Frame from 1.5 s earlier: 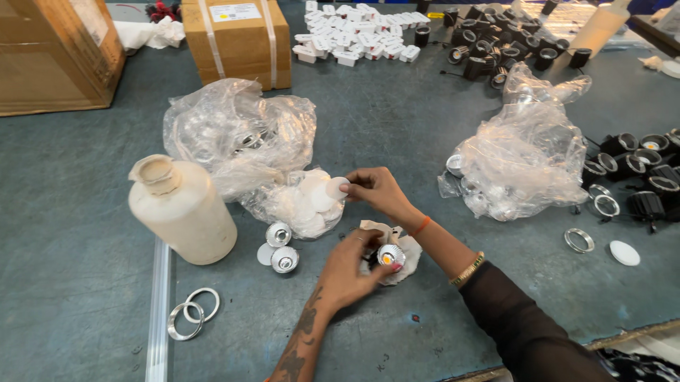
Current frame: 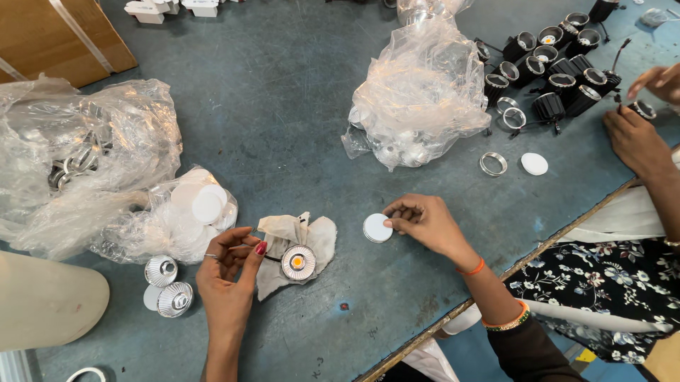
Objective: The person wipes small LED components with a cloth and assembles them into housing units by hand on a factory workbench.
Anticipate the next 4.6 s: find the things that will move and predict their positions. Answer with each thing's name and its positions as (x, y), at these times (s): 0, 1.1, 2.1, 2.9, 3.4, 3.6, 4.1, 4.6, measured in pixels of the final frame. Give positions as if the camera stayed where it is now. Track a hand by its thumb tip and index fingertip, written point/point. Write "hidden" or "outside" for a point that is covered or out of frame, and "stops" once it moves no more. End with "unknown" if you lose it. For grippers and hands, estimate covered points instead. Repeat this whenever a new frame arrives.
black LED housing with silver reflector: (297, 262) (297, 262) (297, 262) (292, 267) (231, 259) (195, 261) (177, 259) (283, 263)
white diffuser disc: (377, 227) (377, 231) (376, 231) (381, 229) (383, 235) (380, 236) (381, 235) (371, 246)
silver retaining ring: (377, 230) (377, 230) (377, 230) (381, 230) (383, 235) (379, 236) (381, 235) (371, 246)
off-white wiping cloth: (295, 249) (295, 249) (295, 249) (295, 249) (261, 248) (243, 249) (241, 267) (219, 274)
left hand: (261, 249)/(248, 231) (269, 258)/(257, 241) (276, 269)/(263, 244) (294, 289)/(287, 250) (259, 266)/(223, 246) (231, 260)/(183, 254) (213, 256)/(159, 254) (303, 275)/(274, 240)
right hand: (387, 222)/(386, 212) (381, 256)/(382, 233) (373, 260)/(383, 232) (379, 249)/(383, 210) (381, 252)/(382, 216) (381, 254)/(379, 216) (381, 253)/(378, 215) (371, 268)/(365, 226)

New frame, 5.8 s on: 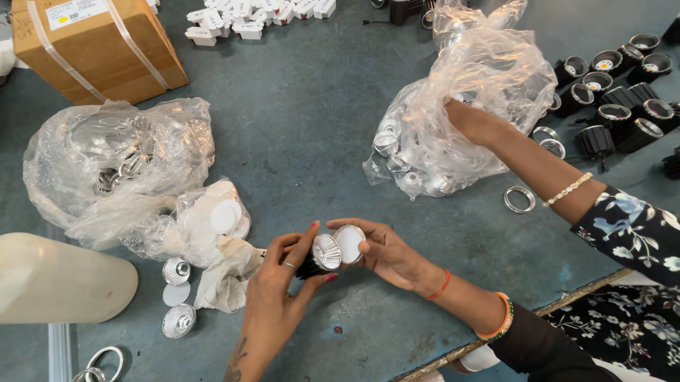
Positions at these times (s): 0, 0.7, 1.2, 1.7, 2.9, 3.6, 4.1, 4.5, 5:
white diffuser disc: (350, 244) (343, 248) (338, 250) (327, 253) (315, 247) (325, 251) (326, 251) (321, 250) (320, 248)
silver retaining ring: (348, 244) (342, 248) (337, 250) (325, 255) (309, 250) (321, 252) stops
left hand: (330, 278)/(317, 223) (325, 273)/(326, 230) (337, 272)/(324, 237) (333, 274)/(314, 238) (320, 269)/(301, 234) stops
right hand: (362, 246)/(331, 227) (340, 263)/(329, 233) (334, 273)/(334, 233) (327, 278)/(314, 236) (315, 271)/(296, 231) (316, 281)/(313, 230) (315, 284)/(304, 230) (313, 280)/(302, 232) (317, 275)/(308, 230)

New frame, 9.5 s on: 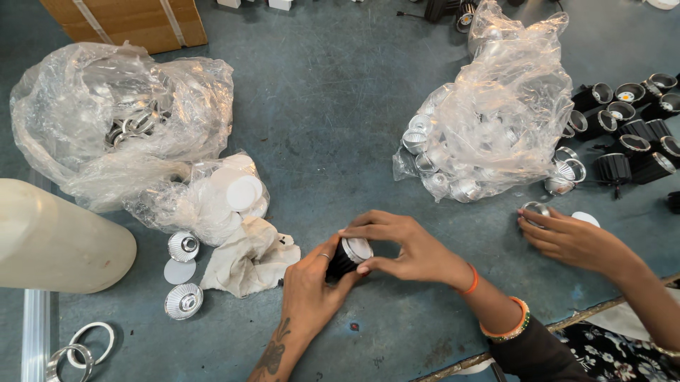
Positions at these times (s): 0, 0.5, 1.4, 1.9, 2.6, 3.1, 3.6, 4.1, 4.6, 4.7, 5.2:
black LED housing with silver reflector: (347, 258) (347, 256) (358, 293) (359, 318) (352, 283) (355, 295) (349, 273) (352, 274) (340, 266) (340, 269) (345, 272)
white diffuser disc: (359, 247) (361, 246) (372, 280) (373, 331) (365, 276) (364, 274) (363, 273) (363, 271) (346, 257) (347, 261) (352, 267)
silver retaining ring: (357, 249) (359, 248) (371, 281) (372, 332) (361, 278) (361, 293) (360, 282) (358, 272) (344, 260) (345, 262) (348, 267)
left hand: (361, 272)/(341, 234) (366, 275)/(344, 234) (375, 321)/(366, 293) (371, 337)/(353, 317) (364, 304)/(351, 284) (368, 317)/(351, 300) (352, 276)/(341, 267) (359, 291)/(349, 275) (355, 287)/(341, 273) (358, 294)/(342, 280) (350, 278)/(337, 268)
right hand: (359, 275)/(346, 229) (368, 270)/(348, 227) (354, 293)/(359, 267) (358, 326)/(375, 305) (359, 296)/(352, 258) (362, 298)/(357, 274) (341, 251)/(353, 252) (343, 289)/(351, 255) (360, 251)/(347, 248) (360, 276)/(344, 246) (338, 251)/(348, 251)

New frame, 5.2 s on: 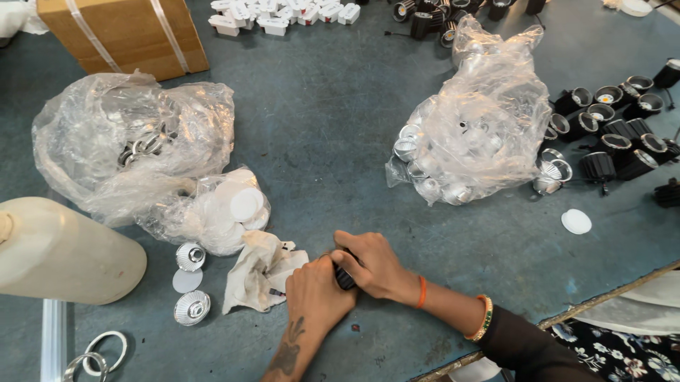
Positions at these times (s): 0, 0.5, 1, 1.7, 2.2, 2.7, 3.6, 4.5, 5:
black LED housing with silver reflector: (345, 274) (353, 282) (350, 284) (331, 272) (339, 271) (333, 265) (346, 266) (337, 281) (333, 273)
white diffuser disc: (351, 268) (356, 273) (361, 278) (335, 259) (351, 262) (342, 257) hidden (349, 275) (345, 265)
silver retaining ring: (348, 268) (352, 273) (356, 278) (335, 261) (349, 263) (339, 258) hidden (347, 277) (341, 266)
left hand: (352, 279)/(339, 271) (358, 285)/(345, 277) (365, 307)/(347, 294) (357, 292)/(350, 284) (351, 285)/(335, 251) (341, 279)/(323, 249) (348, 272)/(336, 262) (354, 304)/(346, 284) (343, 293)/(333, 277)
right hand: (337, 252)/(348, 253) (343, 269)/(352, 261) (344, 289)/(349, 264) (363, 244)/(345, 241) (343, 287)/(333, 248) (345, 285)/(329, 242) (347, 241)/(349, 252) (344, 301)/(335, 261) (347, 288)/(326, 254)

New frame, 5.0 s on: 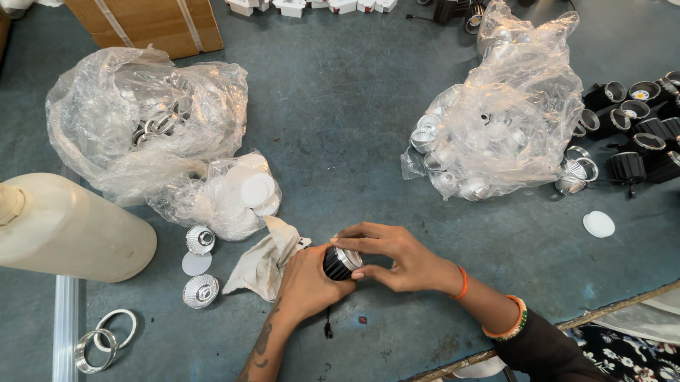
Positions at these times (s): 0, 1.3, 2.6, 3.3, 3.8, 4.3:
black LED housing with silver reflector: (340, 263) (348, 267) (348, 263) (349, 264) (349, 266) (355, 267)
left hand: (350, 284)/(340, 267) (359, 281)/(343, 257) (358, 278)/(343, 252) (359, 277)/(341, 254) (365, 281)/(347, 257) (369, 277)/(352, 266)
right hand: (355, 279)/(334, 244) (357, 284)/(340, 243) (356, 276)/(338, 239) (367, 272)/(345, 234) (361, 283)/(346, 242) (355, 255)/(365, 255)

